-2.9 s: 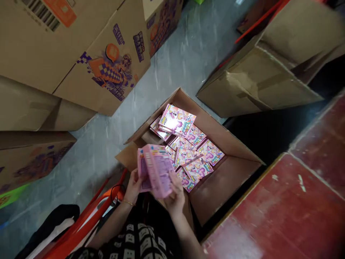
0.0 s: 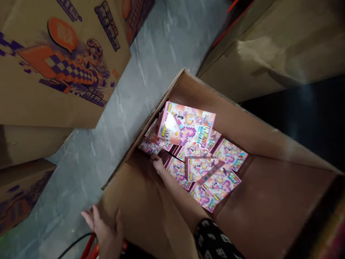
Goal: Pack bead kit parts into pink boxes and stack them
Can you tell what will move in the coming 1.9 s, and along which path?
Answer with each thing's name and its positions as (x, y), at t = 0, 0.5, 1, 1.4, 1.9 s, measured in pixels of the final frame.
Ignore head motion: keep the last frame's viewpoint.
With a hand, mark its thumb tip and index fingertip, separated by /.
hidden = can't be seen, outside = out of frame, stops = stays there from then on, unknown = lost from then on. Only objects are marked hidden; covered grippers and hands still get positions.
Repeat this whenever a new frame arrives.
pair of pink bead kit boxes: (211, 176) (205, 172) (204, 166) (200, 168) (194, 172)

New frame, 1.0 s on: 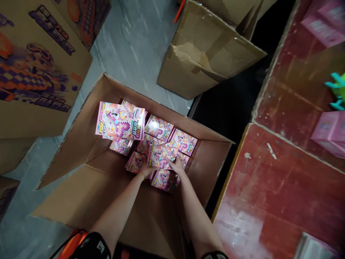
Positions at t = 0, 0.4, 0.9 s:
pair of pink bead kit boxes: (162, 157) (155, 159) (152, 163)
left hand: (160, 167)/(152, 157) (146, 169)/(141, 154) (140, 171)/(136, 154)
right hand: (165, 160)/(173, 155) (163, 168)/(171, 150) (165, 167)/(164, 159)

